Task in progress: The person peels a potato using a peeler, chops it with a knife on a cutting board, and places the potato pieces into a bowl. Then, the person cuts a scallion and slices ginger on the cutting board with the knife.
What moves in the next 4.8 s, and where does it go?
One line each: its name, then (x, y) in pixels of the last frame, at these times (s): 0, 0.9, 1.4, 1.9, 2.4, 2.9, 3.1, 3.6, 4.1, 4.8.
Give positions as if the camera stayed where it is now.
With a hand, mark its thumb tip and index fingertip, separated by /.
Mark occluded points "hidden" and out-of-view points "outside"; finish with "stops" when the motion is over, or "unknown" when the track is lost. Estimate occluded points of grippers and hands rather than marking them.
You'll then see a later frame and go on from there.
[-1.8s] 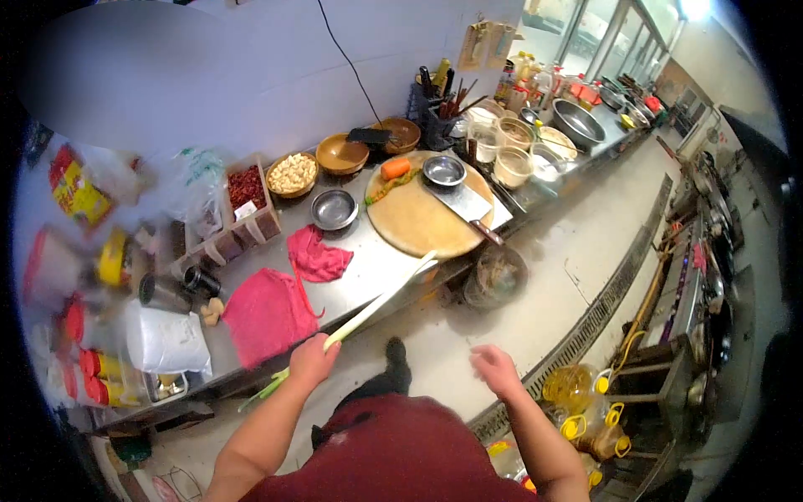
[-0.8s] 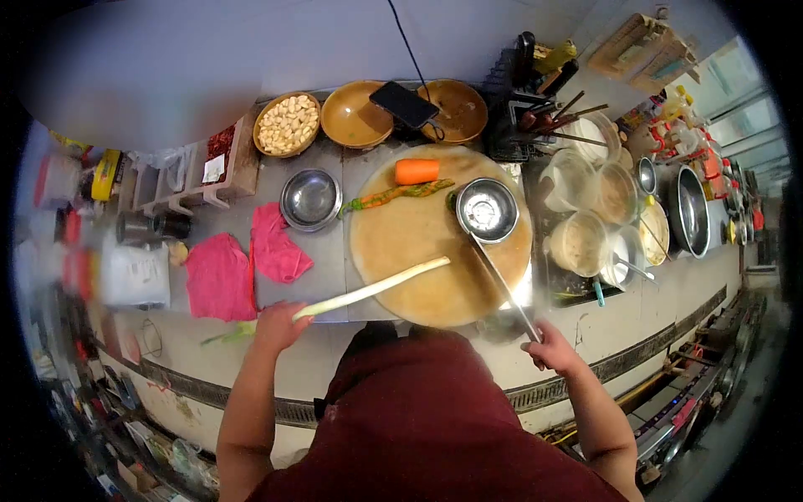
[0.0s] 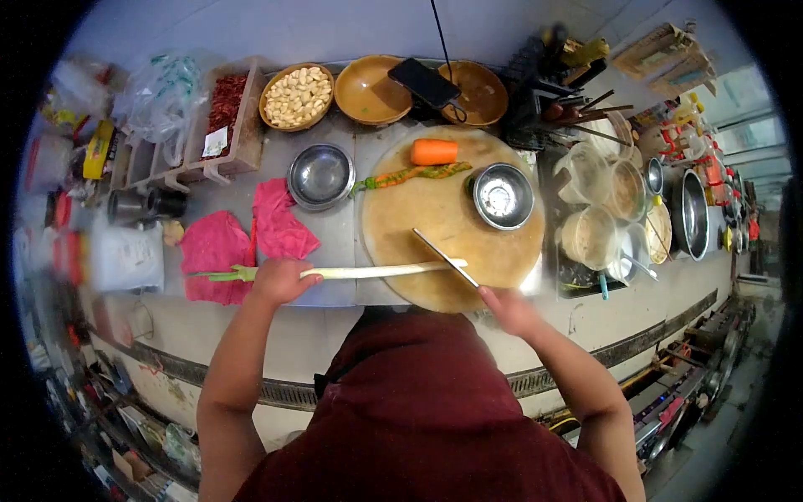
long scallion: (329, 272) (337, 273) (345, 274) (318, 275) (328, 278) (347, 272) (355, 272) (360, 276) (376, 274) (376, 279)
steel cleaver: (447, 260) (428, 260) (418, 261) (409, 255) (404, 258) (393, 250) (396, 254) (389, 256) (384, 258) (366, 250)
left hand: (318, 281)/(309, 275) (344, 280)/(330, 276) (361, 280)/(347, 278) (381, 283)/(366, 280) (402, 283)/(384, 278) (358, 281)/(342, 272) (372, 283)/(356, 273) (390, 283)/(374, 276) (383, 281)/(363, 272) (384, 283)/(366, 282)
right hand: (482, 292)/(485, 294) (462, 295)/(465, 299) (453, 296)/(456, 298) (445, 290)/(447, 294) (442, 294)/(444, 296) (433, 285)/(437, 291) (441, 290)/(444, 295) (429, 290)/(432, 293) (430, 295)/(432, 300) (410, 287)/(414, 290)

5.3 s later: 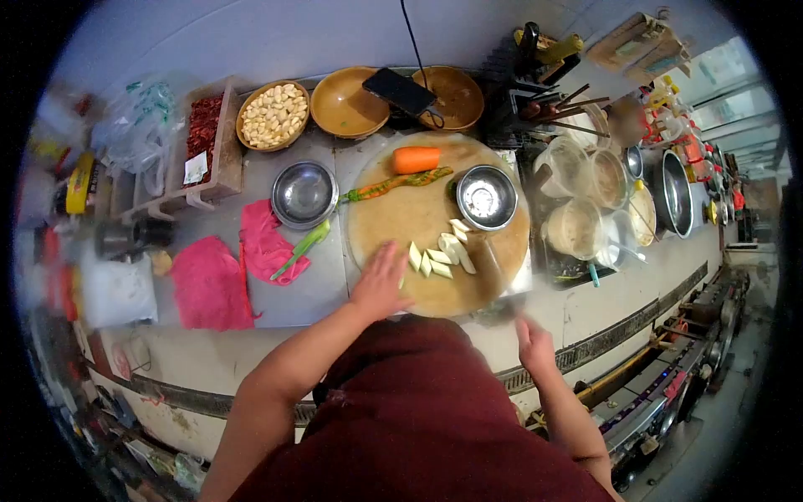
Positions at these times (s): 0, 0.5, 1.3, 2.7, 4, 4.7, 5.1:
steel cleaver: (499, 269) (486, 263) (499, 257) (456, 264) (460, 268) (456, 275) (447, 265)
ginger root: (161, 262) (161, 262) (161, 262) (161, 262) (425, 255) (427, 267) (428, 265)
scallion pieces: (442, 254) (465, 255) (507, 225) (481, 183) stops
left hand: (410, 295)/(398, 248) (449, 285)/(454, 230) (502, 258)/(503, 211) (201, 266)/(185, 264) (420, 263)/(408, 255) (432, 291)/(432, 266) (432, 290)/(430, 265)
right hand: (517, 320)/(519, 310) (516, 294)/(510, 318) (528, 278)/(506, 309) (490, 299)/(491, 317) (487, 307)/(482, 318) (492, 315)/(489, 311) (480, 303)/(478, 301)

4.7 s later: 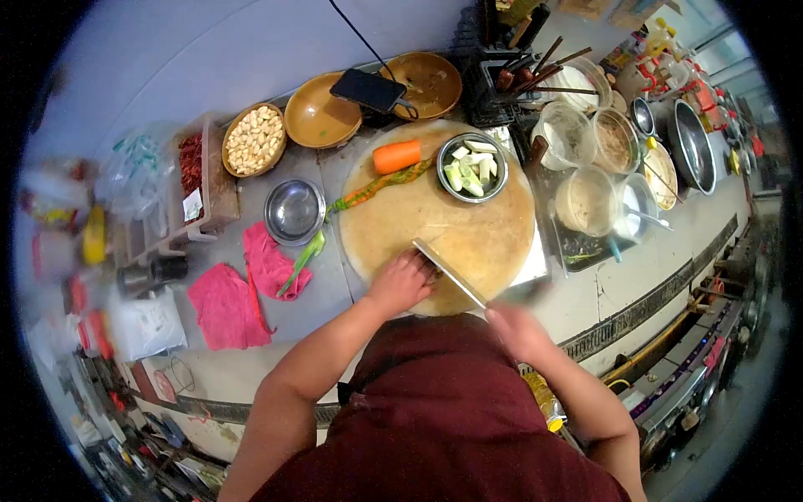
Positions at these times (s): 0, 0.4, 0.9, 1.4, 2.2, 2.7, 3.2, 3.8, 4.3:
steel cleaver: (449, 274) (440, 263) (426, 251) (428, 255) (426, 254) (425, 251) (408, 254) stops
right hand: (490, 313)/(492, 307) (477, 302)/(479, 297) (465, 293)/(467, 291) (465, 294)/(467, 295) (462, 291)/(464, 293) (464, 292)/(466, 292) (448, 292)/(453, 293) (445, 287)/(455, 295) (445, 291)/(458, 299)

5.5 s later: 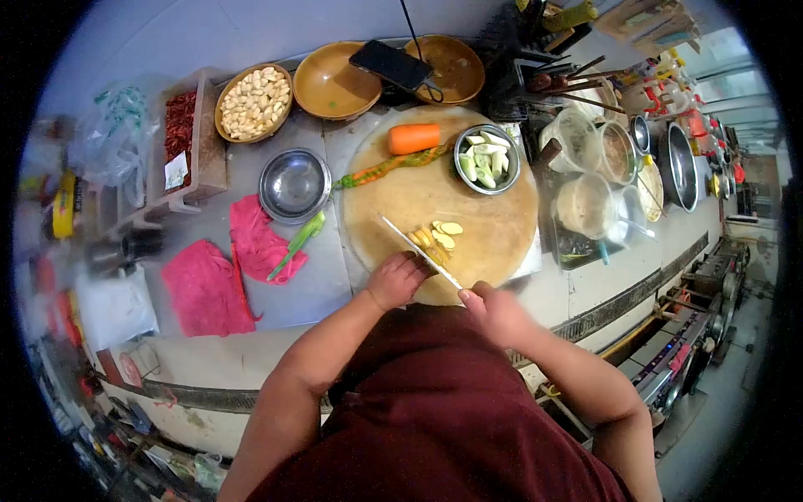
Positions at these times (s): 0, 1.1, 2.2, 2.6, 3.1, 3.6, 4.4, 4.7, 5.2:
steel cleaver: (422, 252) (425, 247) (427, 232) (433, 259) (427, 274) (511, 280) (536, 231) (543, 232) (531, 262)
ginger root: (418, 260) (422, 261) (416, 265) (310, 210) (235, 193) stops
ginger slices: (438, 238) (438, 238) (438, 238) (457, 243) (447, 246) (456, 253) (506, 159) (495, 154) (495, 154)
left hand: (421, 277)/(428, 267) (420, 277)/(428, 269) (422, 276)/(419, 267) (318, 218)/(305, 205) (448, 285)/(463, 247) (464, 286)/(473, 240) (512, 172)/(505, 137) (535, 201)/(542, 171) (422, 278)/(431, 267)
right hand: (463, 291)/(473, 297) (463, 293)/(474, 300) (460, 277)/(464, 288) (471, 304)/(489, 276) (461, 312)/(484, 286) (541, 307)/(522, 321) (563, 254)/(551, 291) (570, 255)/(552, 282) (553, 310)/(551, 307)

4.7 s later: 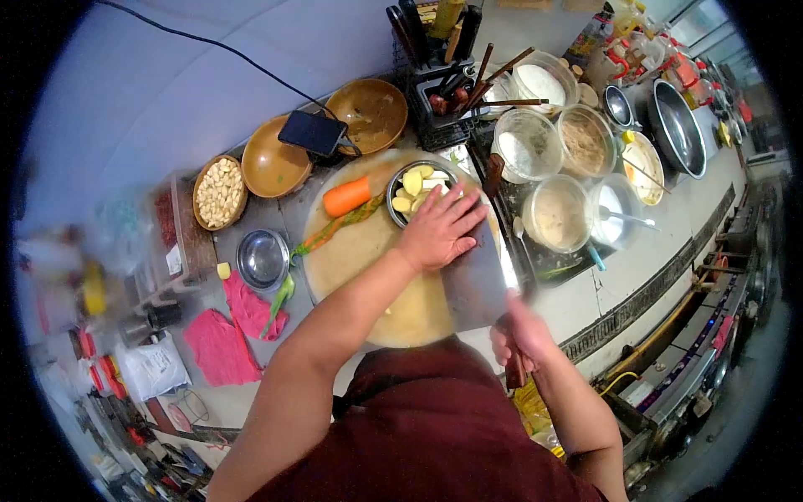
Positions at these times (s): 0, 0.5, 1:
steel cleaver: (477, 270) (491, 294) (444, 276)
left hand: (470, 235)/(474, 200) (381, 326)/(388, 315) (401, 205)/(391, 191)
right hand: (513, 290)/(497, 321) (518, 344)/(522, 338) (478, 321)/(477, 296)

